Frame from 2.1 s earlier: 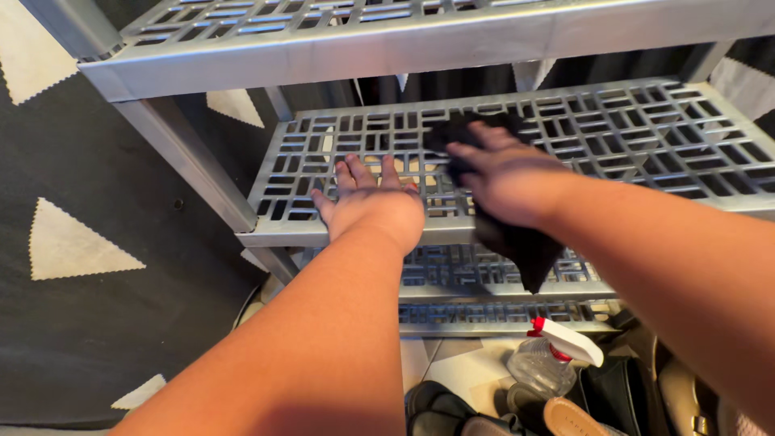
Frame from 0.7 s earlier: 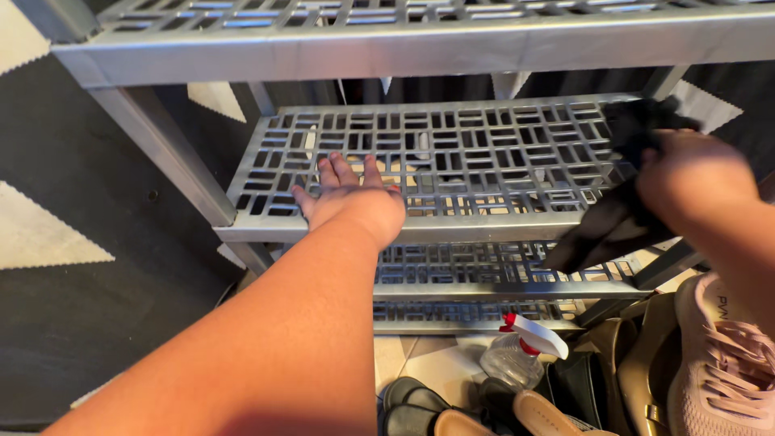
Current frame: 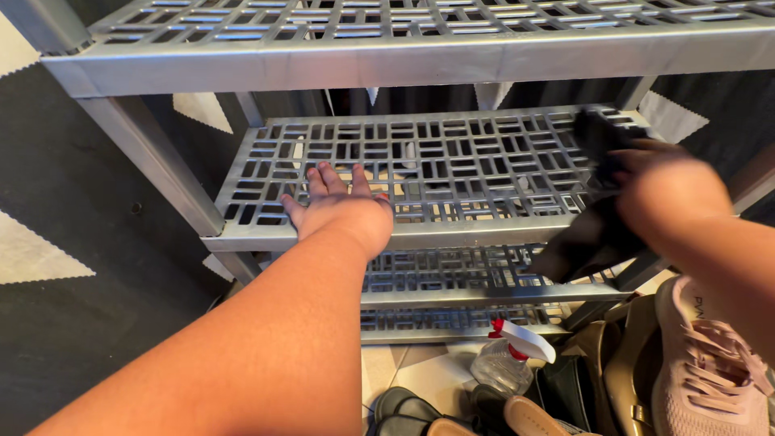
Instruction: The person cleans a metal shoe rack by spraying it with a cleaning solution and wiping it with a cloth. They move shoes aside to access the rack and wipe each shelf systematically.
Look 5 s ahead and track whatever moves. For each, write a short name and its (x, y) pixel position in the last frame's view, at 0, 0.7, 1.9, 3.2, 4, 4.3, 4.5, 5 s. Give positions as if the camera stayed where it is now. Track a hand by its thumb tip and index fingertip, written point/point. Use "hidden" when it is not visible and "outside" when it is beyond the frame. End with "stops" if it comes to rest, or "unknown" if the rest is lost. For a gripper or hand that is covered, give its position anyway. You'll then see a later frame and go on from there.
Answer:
black cloth: (599, 208) (560, 200) (527, 215) (556, 104) (602, 142) (471, 184) (470, 212) (600, 184)
right hand: (626, 184)/(614, 163) (575, 171)/(563, 149) (533, 178)/(533, 141) (530, 151)/(540, 127) (609, 164)/(613, 154) (488, 218)/(488, 193) (515, 261)/(487, 205) (650, 224)/(647, 165)

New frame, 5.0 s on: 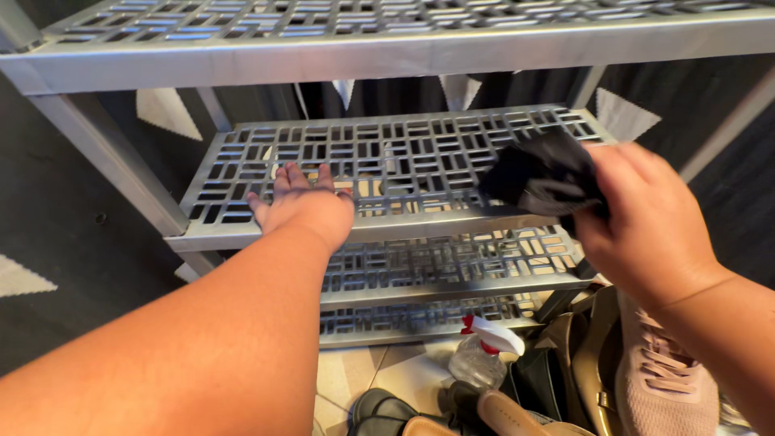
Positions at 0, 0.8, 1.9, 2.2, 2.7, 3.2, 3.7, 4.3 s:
black cloth: (542, 177) (624, 44) (403, 153) (278, 161) (331, 152) (228, 175) (334, 247) (442, 283)
left hand: (342, 192)/(324, 170) (386, 65)/(388, 55) (379, 88)/(376, 51) (234, 98)/(230, 51) (304, 92)/(316, 64) (203, 101)/(215, 63) (293, 184)/(263, 177) (393, 217)/(391, 216)
right hand: (588, 211)/(580, 157) (646, 74)/(659, 9) (611, 82)/(618, 43) (608, 82)/(616, 44) (610, 83)/(618, 49) (601, 88)/(611, 56) (606, 86)/(618, 59) (549, 228)/(551, 194)

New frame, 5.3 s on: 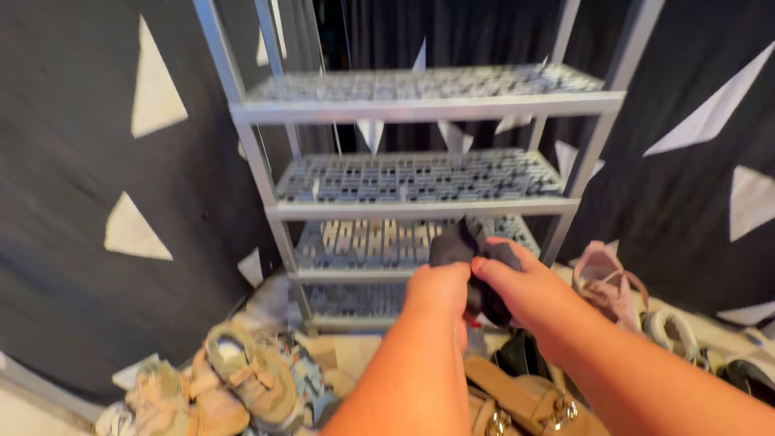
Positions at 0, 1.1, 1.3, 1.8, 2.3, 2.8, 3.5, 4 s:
black cloth: (470, 260) (488, 235) (447, 234) (463, 233) (440, 227) (481, 219) (448, 228) (429, 224)
left hand: (469, 264)/(468, 268) (371, 283)/(362, 252) (362, 285)/(362, 251) (358, 285)/(361, 254) (364, 281)/(362, 253) (368, 279)/(364, 253) (364, 278)/(365, 251) (369, 275)/(368, 249)
right hand: (482, 264)/(484, 248) (474, 251)/(483, 230) (436, 255)/(442, 232) (476, 252)/(460, 240) (441, 249)/(433, 236) (482, 234)/(476, 216) (466, 254)/(450, 239) (444, 241)/(431, 224)

